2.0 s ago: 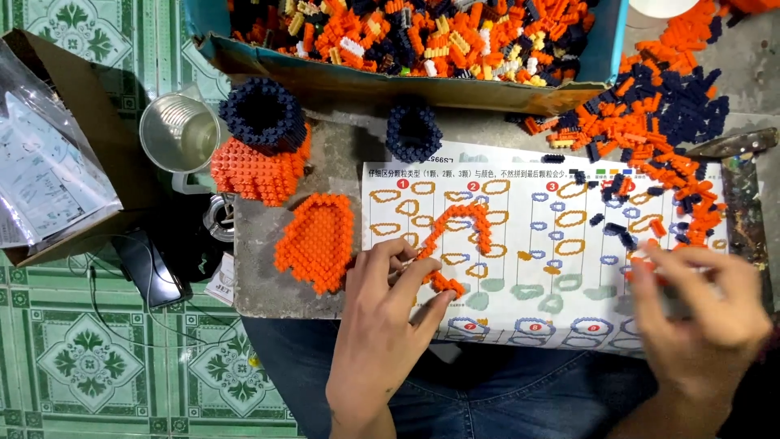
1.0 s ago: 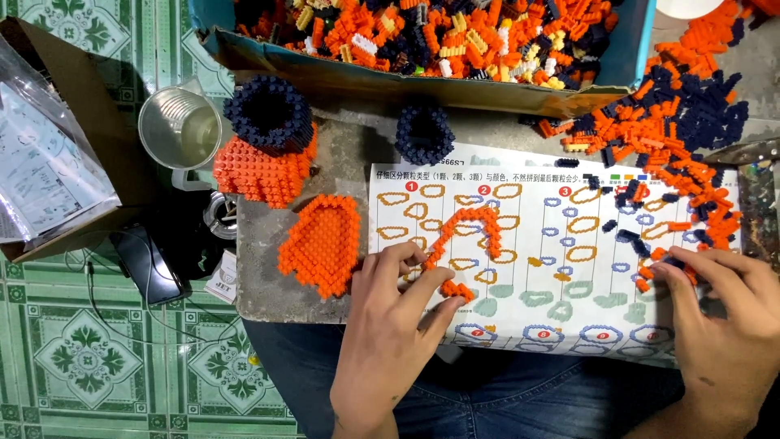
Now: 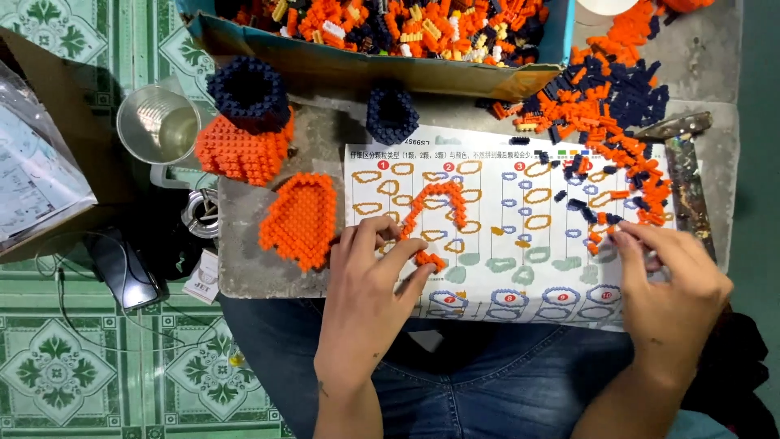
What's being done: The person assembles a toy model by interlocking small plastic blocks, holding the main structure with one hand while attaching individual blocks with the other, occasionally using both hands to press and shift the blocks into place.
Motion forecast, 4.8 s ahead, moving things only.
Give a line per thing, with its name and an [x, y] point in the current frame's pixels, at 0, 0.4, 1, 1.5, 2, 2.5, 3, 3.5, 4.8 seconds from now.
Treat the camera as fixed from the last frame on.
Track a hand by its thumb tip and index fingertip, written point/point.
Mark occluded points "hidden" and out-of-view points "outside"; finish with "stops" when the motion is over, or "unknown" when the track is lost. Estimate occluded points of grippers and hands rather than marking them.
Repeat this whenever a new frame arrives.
small orange block: hidden hidden [471, 272] [467, 266] [466, 271] [461, 273] [463, 270] [459, 264] [448, 261]
left hand: [429, 272]/[422, 248] [431, 269]/[423, 248] [436, 274]/[429, 255] [433, 287]/[431, 252] [416, 287]/[415, 273] [415, 285]/[414, 271] [378, 270]/[386, 247] [437, 274]/[440, 258] [438, 272]/[441, 254]
right hand: [623, 238]/[631, 223] [622, 205]/[626, 188] [463, 289]/[472, 261] [468, 285]/[470, 270] [467, 283]/[471, 273] [461, 288]/[465, 277] [463, 285]/[468, 271] [456, 283]/[464, 267] [454, 280]/[456, 264]

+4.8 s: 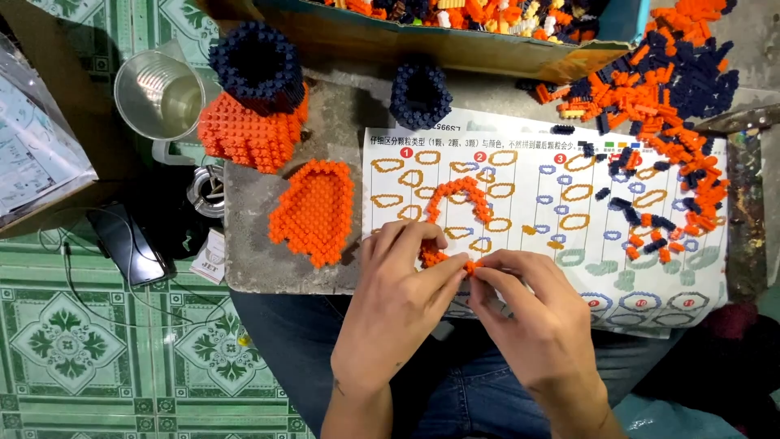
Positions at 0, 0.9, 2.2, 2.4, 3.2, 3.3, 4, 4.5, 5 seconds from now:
left hand: [460, 279]/[465, 259] [423, 278]/[426, 258] [430, 264]/[416, 237] [427, 261]/[417, 242] [421, 266]/[416, 243] [420, 266]/[415, 243] [420, 264]/[415, 243] stops
right hand: [476, 287]/[481, 271] [472, 277]/[472, 265] [463, 277]/[475, 262] stops

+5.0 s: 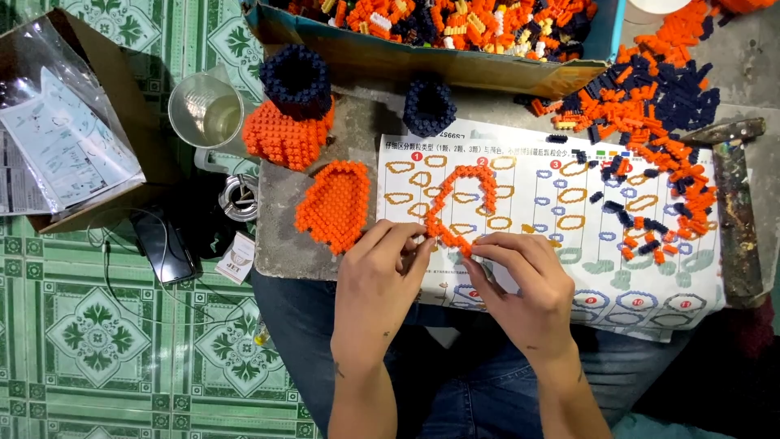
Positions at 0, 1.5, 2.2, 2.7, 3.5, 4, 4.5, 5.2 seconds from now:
small orange block: hidden hidden hidden hidden hidden hidden [642, 166] [476, 241]
left hand: [429, 248]/[424, 231] [437, 248]/[422, 232] [436, 247]/[422, 231] [435, 246]/[421, 230] [453, 261]/[449, 246] [468, 267]/[459, 246] [466, 274]/[459, 251] [460, 268]/[455, 245]
right hand: [469, 265]/[475, 249] [468, 264]/[475, 248] [469, 264]/[476, 248] [470, 265]/[477, 247] [475, 277]/[474, 253] [672, 184]/[671, 164] [654, 177]/[657, 164] [497, 251]/[488, 233]

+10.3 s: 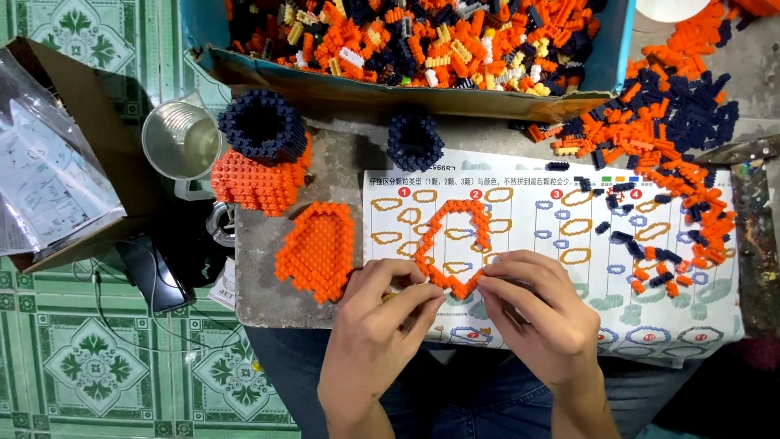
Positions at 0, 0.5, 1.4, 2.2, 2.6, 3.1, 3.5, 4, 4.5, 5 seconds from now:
small orange block: [473, 282] [471, 284] [474, 282] [480, 283] [481, 275] [487, 267] hidden hidden hidden hidden
small orange block: hidden hidden hidden hidden hidden [523, 279] [493, 277] stops
left hand: [439, 306]/[436, 294] [440, 305]/[438, 291] [439, 305]/[439, 291] [446, 301]/[441, 294] [449, 302]/[447, 289] [458, 300]/[459, 288] [463, 300]/[469, 284] [459, 297]/[459, 276] stops
right hand: [481, 291]/[482, 281] [481, 292]/[480, 281] [482, 294]/[481, 283] [653, 268]/[665, 236] [651, 269]/[658, 246] [526, 298]/[525, 283] [501, 292]/[499, 282] stops

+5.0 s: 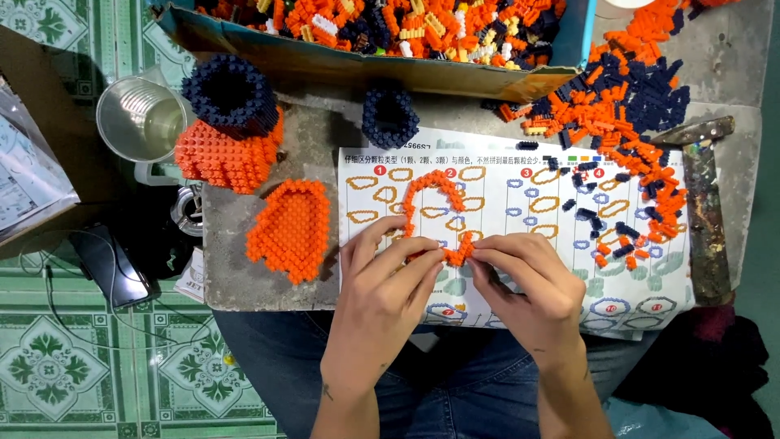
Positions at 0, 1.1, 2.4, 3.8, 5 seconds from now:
left hand: [438, 272]/[439, 253] [437, 272]/[440, 254] [411, 283]/[414, 263] [409, 280]/[413, 259] [441, 289]/[436, 264]
right hand: [475, 265]/[477, 254] [472, 271]/[471, 255] [475, 278]/[472, 265] [473, 282]/[470, 271] [668, 250]/[670, 226]

